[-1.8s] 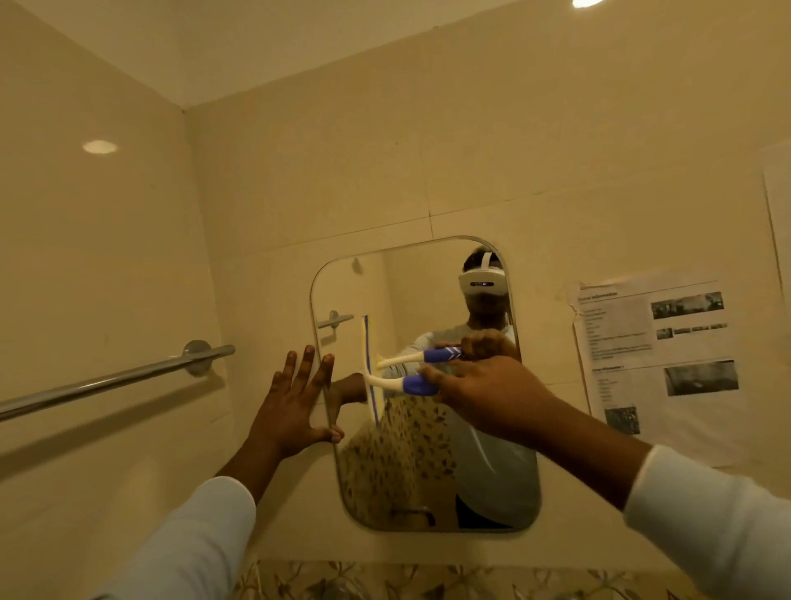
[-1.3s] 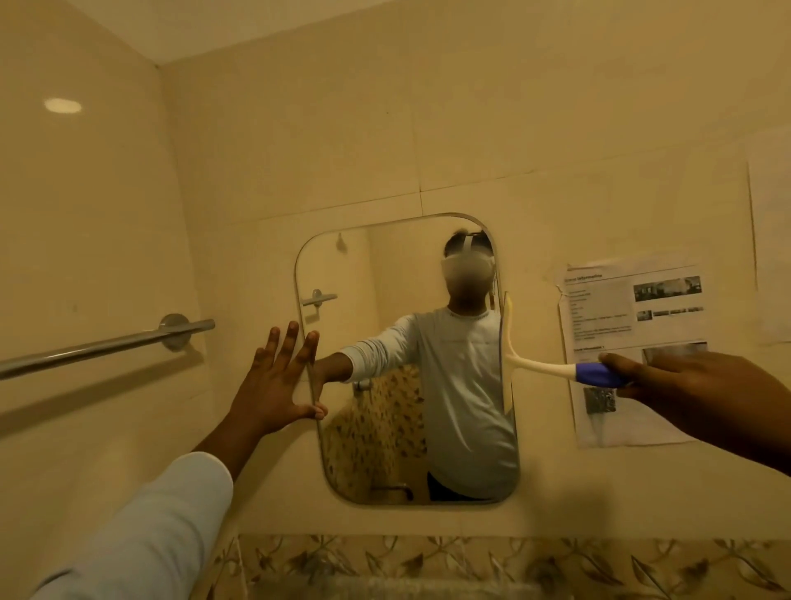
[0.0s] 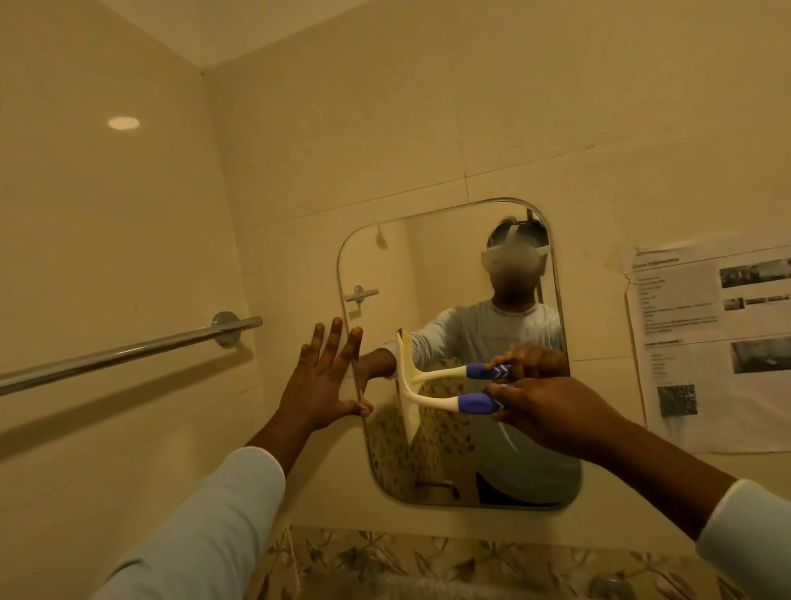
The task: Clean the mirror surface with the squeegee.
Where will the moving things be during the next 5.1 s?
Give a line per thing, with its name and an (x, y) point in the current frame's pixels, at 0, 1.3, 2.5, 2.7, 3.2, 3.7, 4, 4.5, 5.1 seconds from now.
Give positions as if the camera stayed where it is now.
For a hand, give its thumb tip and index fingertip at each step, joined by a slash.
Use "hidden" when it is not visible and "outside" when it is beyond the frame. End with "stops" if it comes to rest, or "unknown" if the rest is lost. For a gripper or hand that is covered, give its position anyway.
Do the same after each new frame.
white squeegee with blue handle: (439, 403) (592, 429) (376, 290) (393, 285) (499, 273) (589, 261) (440, 293) (363, 311) (412, 295)
right hand: (498, 420)/(483, 391) (684, 449)/(660, 405) (418, 287)/(398, 255) (440, 283)/(420, 252) (568, 283)/(536, 243) (691, 279)/(648, 217) (516, 317)/(481, 263) (412, 320)/(384, 282) (461, 300)/(430, 262)

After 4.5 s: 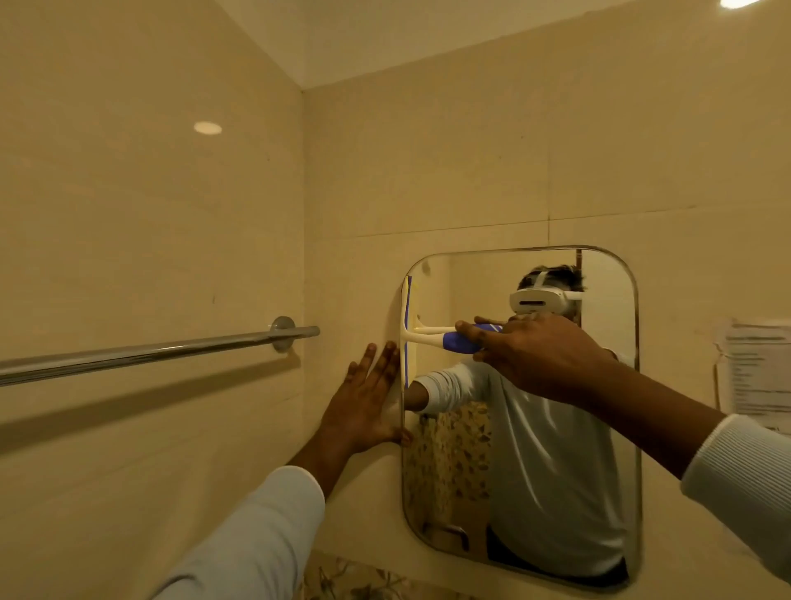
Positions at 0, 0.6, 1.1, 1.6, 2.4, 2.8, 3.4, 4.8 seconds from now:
white squeegee with blue handle: (430, 339) (485, 331) (629, 334) (703, 345) (450, 445) (452, 448) (658, 487) (469, 543)
right hand: (479, 356)/(456, 313) (538, 344)/(510, 301) (718, 365)/(676, 299) outside/(779, 308) (524, 491)/(495, 439) (532, 505)/(502, 446) outside/(733, 468) outside/(524, 558)

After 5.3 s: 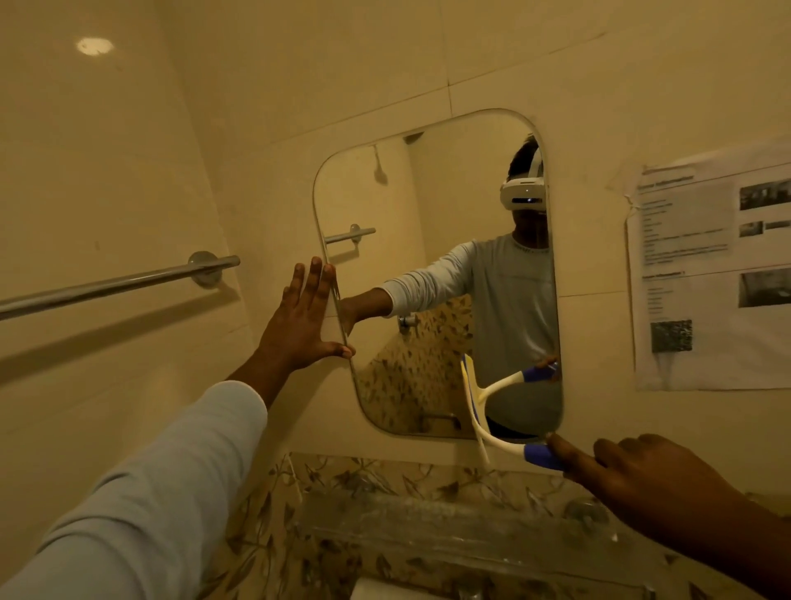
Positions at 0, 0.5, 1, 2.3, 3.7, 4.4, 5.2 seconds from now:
white squeegee with blue handle: (507, 447) (591, 456) (540, 344) (470, 247) (424, 366) (375, 228) (398, 381)
right hand: (647, 557)/(580, 456) (750, 552)/(665, 416) (601, 416)/(602, 388) (467, 287)/(460, 282) (416, 403)/(411, 405) (361, 257)/(358, 267) (387, 407)/(384, 416)

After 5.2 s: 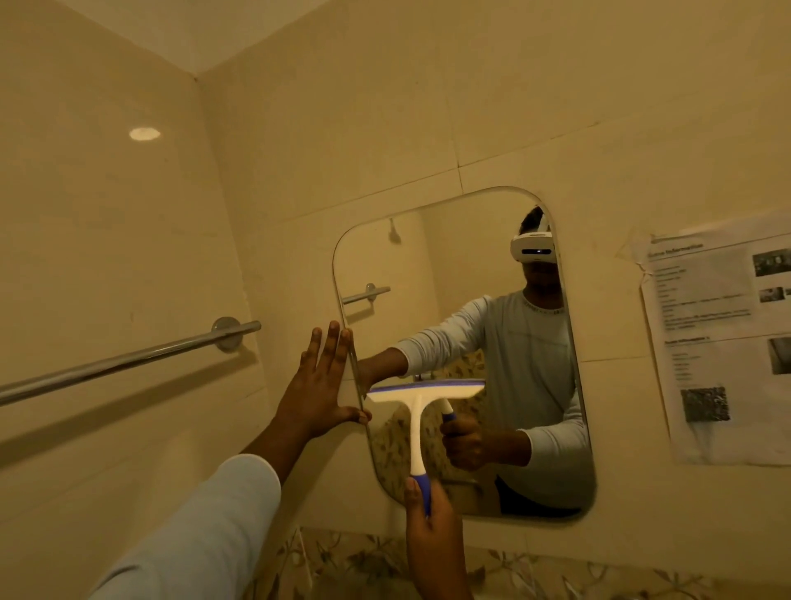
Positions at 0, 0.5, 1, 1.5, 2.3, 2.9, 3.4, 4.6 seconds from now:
white squeegee with blue handle: (417, 450) (404, 422) (389, 390) (372, 350) (345, 286) (358, 399) (374, 464) (404, 324)

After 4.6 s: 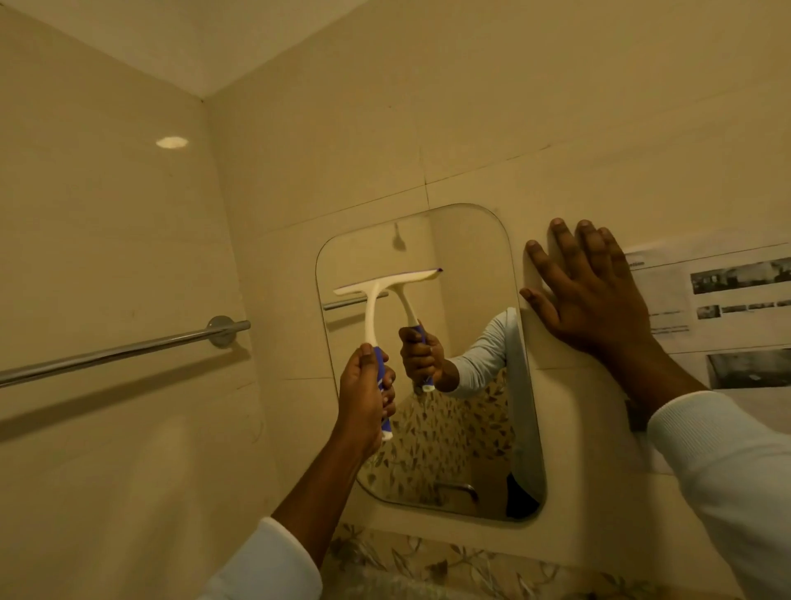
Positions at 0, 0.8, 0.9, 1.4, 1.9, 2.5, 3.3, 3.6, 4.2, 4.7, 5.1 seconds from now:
white squeegee with blue handle: (371, 328) (389, 468) (392, 480) (417, 471) (420, 311) (447, 468) (415, 422) (365, 294) (371, 293) (376, 309) (378, 323)
left hand: (367, 345)/(386, 357) (382, 493)/(402, 507) (385, 505)/(406, 522) (412, 496)/(432, 511) (419, 329)/(440, 345) (444, 491)/(463, 510) (411, 449)/(436, 459) (362, 308)/(387, 321) (367, 308)/(389, 318) (372, 327)/(392, 338) (374, 340)/(394, 352)
right hand: (528, 290)/(542, 234) (529, 289)/(542, 233) (529, 290)/(543, 234) (548, 276)/(561, 222) (546, 282)/(542, 234) stops

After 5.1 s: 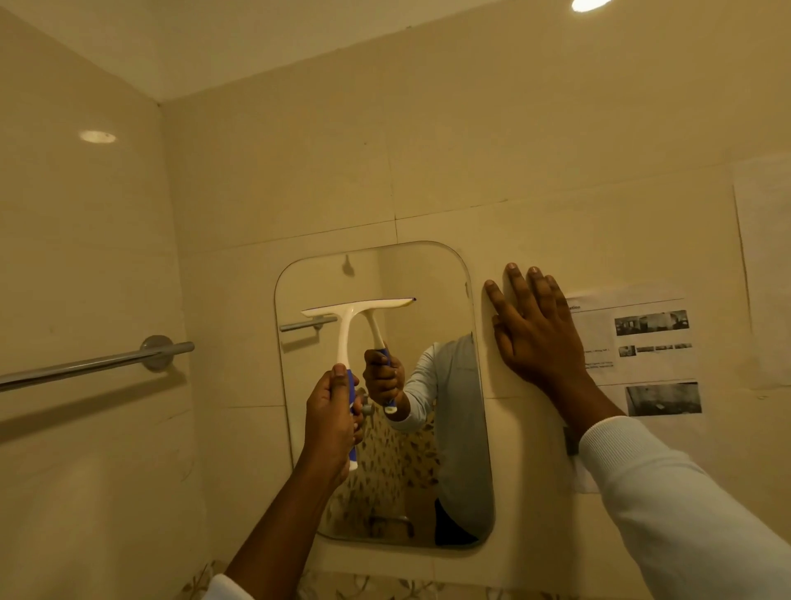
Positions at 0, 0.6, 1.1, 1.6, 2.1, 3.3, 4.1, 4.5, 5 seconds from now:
white squeegee with blue handle: (342, 350) (345, 371) (349, 391) (350, 422) (352, 450) (358, 533) (328, 370) (332, 331) (326, 331)
left hand: (338, 368)/(357, 380) (342, 390)/(359, 402) (343, 411)/(360, 421) (345, 442)/(362, 453) (347, 469)/(367, 484) (353, 559)/(372, 582) (339, 399)/(367, 393) (316, 405)/(278, 340) (307, 388)/(288, 299)
right hand: (498, 320)/(498, 276) (498, 318)/(498, 275) (498, 320)/(498, 275) (496, 319)/(498, 276) (498, 319)/(498, 276) (497, 319)/(498, 276) (347, 422)/(346, 405) (364, 350)/(364, 328) (364, 351)/(343, 307)

